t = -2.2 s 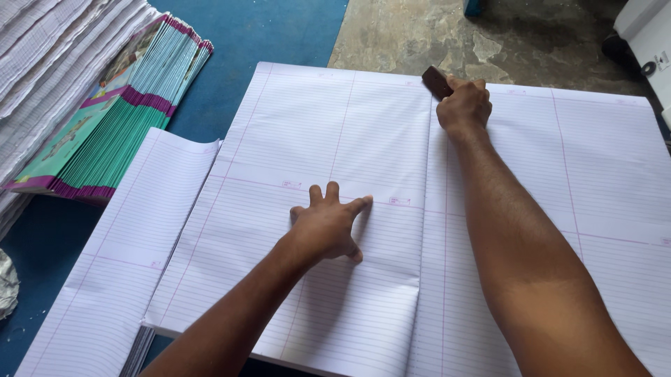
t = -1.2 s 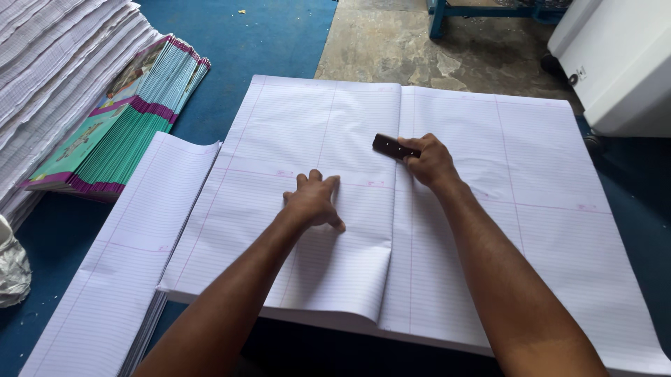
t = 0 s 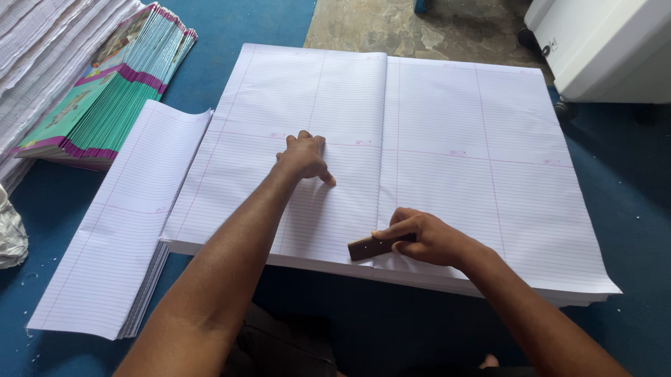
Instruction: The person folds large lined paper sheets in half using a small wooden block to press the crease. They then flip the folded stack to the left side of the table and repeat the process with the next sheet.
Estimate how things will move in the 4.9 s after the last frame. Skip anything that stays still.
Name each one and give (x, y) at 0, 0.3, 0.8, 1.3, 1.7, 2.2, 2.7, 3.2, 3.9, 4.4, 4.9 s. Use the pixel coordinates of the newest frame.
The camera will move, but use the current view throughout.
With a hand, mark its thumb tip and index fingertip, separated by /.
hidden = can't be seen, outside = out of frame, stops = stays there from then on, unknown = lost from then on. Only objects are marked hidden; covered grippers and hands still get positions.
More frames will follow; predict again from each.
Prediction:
small brown wooden block: (382, 245) (382, 259) (453, 176) (484, 171) (494, 184) stops
bunch of large lined paper sheets: (291, 147) (290, 146) (291, 147) (289, 148) (290, 147) (291, 147) (331, 152) (359, 154) (342, 152) (323, 150) (320, 149)
left hand: (336, 183)/(321, 144) (336, 182)/(322, 142) (337, 182)/(323, 142) (337, 182)/(322, 144) (338, 185)/(323, 144) (333, 169)/(319, 144) (268, 151)/(250, 150) (276, 159)/(275, 157) (275, 151)/(277, 152) (285, 152)/(278, 151) (285, 151)/(278, 149)
right hand: (391, 250)/(373, 238) (396, 261)/(378, 252) (453, 187)/(455, 166) (475, 181)/(478, 170) (380, 159)/(399, 159) (373, 144)/(379, 154) (419, 148)/(421, 155) (434, 133)/(443, 141) (368, 164)/(393, 131) (327, 161)/(352, 130) (317, 162)/(341, 133)

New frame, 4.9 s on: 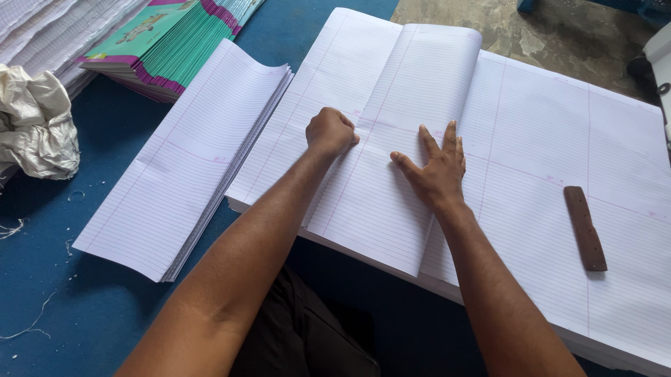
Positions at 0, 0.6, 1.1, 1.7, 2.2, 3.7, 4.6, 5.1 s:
small brown wooden block: (585, 228) (585, 228) (585, 228) (573, 202) (582, 227) (444, 142) (468, 71) (478, 52)
left hand: (358, 137)/(352, 133) (355, 134)/(349, 134) (359, 131)/(365, 133) (362, 144)/(368, 143) (367, 148)/(392, 116) (385, 174)/(398, 117) (383, 177)/(397, 123) (380, 179)/(395, 123)
right hand: (392, 157)/(422, 132) (380, 166)/(417, 137) (402, 153)/(422, 134) (545, 201)/(571, 188) (563, 219)/(575, 217) (438, 157)/(436, 134) (461, 83)/(469, 65) (469, 65)/(481, 53)

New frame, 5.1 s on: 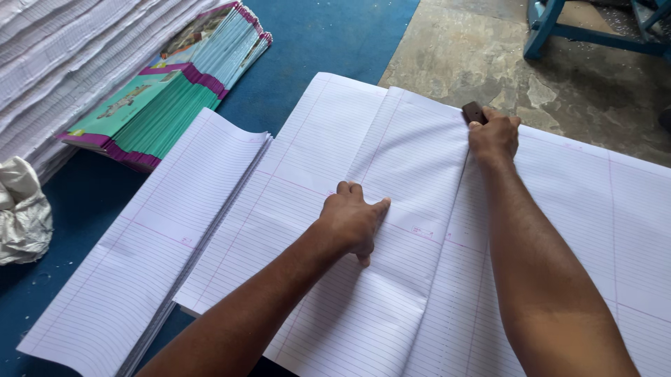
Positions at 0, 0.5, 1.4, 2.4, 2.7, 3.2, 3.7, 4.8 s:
small brown wooden block: (478, 117) (469, 139) (440, 239) outside outside (623, 376) outside outside
bunch of large lined paper sheets: (396, 225) (395, 232) (392, 226) (396, 226) (395, 227) (392, 225) (394, 235) (410, 231)
left hand: (367, 269)/(386, 198) (370, 269)/(385, 201) (377, 259)/(377, 193) (380, 255)/(375, 205) (380, 252)/(374, 212) (365, 241)/(390, 227) (428, 294)/(402, 269) (440, 241)/(435, 241)
right hand: (471, 125)/(485, 110) (465, 146)/(474, 128) (437, 239)/(437, 214) outside outside (603, 361)/(602, 327) outside outside

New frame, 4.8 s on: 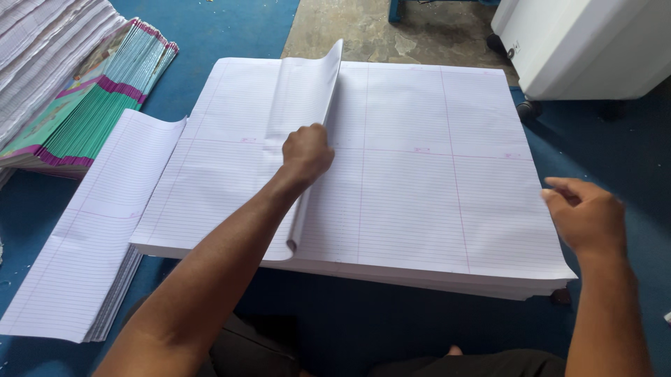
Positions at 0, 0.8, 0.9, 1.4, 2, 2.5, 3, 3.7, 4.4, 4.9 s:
bunch of large lined paper sheets: (299, 149) (354, 154) (351, 160) (327, 159) (192, 159) (101, 185) (98, 217) (116, 220) (109, 212) (109, 212)
left hand: (321, 150)/(319, 152) (321, 140)/(325, 139) (316, 154)/(320, 154) (292, 157)/(279, 144) (151, 155)/(148, 141) (51, 193)/(48, 177) (51, 226)/(48, 211) (69, 233)/(53, 230) (50, 213)/(21, 194) (137, 179)/(127, 158)
right hand: (546, 199)/(553, 187) (400, 201)/(398, 207) (392, 208)/(394, 210) (339, 203)/(349, 195) (177, 206)/(203, 193) (81, 247)/(119, 223) (70, 283)/(117, 255) (88, 288)/(142, 256) (48, 268)/(91, 245) (133, 209)/(142, 197)

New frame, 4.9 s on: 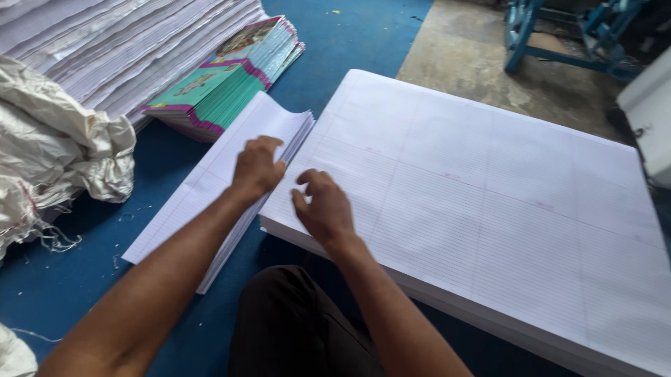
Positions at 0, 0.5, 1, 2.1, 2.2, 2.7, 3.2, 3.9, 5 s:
bunch of large lined paper sheets: (477, 188) (477, 188) (477, 188) (439, 185) (438, 185) (439, 186) (440, 186) (426, 185) (417, 187)
left hand: (283, 164)/(280, 144) (395, 219)/(394, 218) (460, 237)/(457, 239) outside/(622, 352) outside/(632, 354) outside/(654, 360) outside/(655, 361) (619, 247)/(607, 256) (601, 202)/(582, 210)
right hand: (294, 192)/(300, 182) (448, 246)/(455, 239) (580, 301)/(591, 290) outside outside outside outside outside (658, 375)/outside

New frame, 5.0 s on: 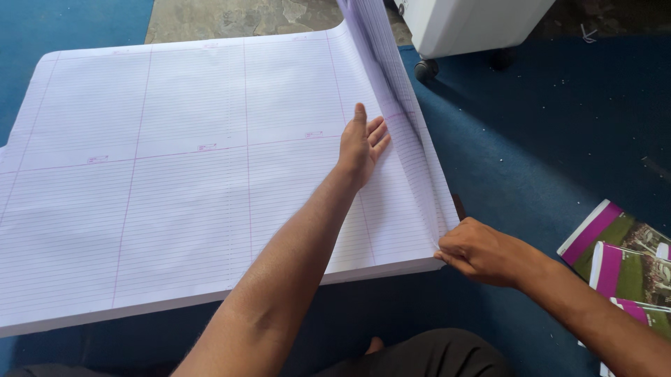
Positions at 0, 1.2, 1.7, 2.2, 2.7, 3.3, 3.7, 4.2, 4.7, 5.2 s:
left hand: (358, 106)/(362, 116) (393, 133)/(363, 97) (404, 125)/(392, 116) (399, 128)/(396, 118) (393, 129)/(399, 116) (405, 124)/(396, 118) (403, 131)/(401, 119) (400, 122)/(404, 128) (405, 126)/(401, 125) (401, 127)/(401, 136)
right hand: (434, 257)/(464, 267) (434, 257)/(459, 268) (435, 257)/(457, 267) (436, 258)/(459, 268) (435, 257)/(460, 269) (436, 258)/(458, 268) (436, 259)/(458, 269) (434, 257)/(457, 266) (434, 257)/(458, 266) (443, 251)/(476, 253)

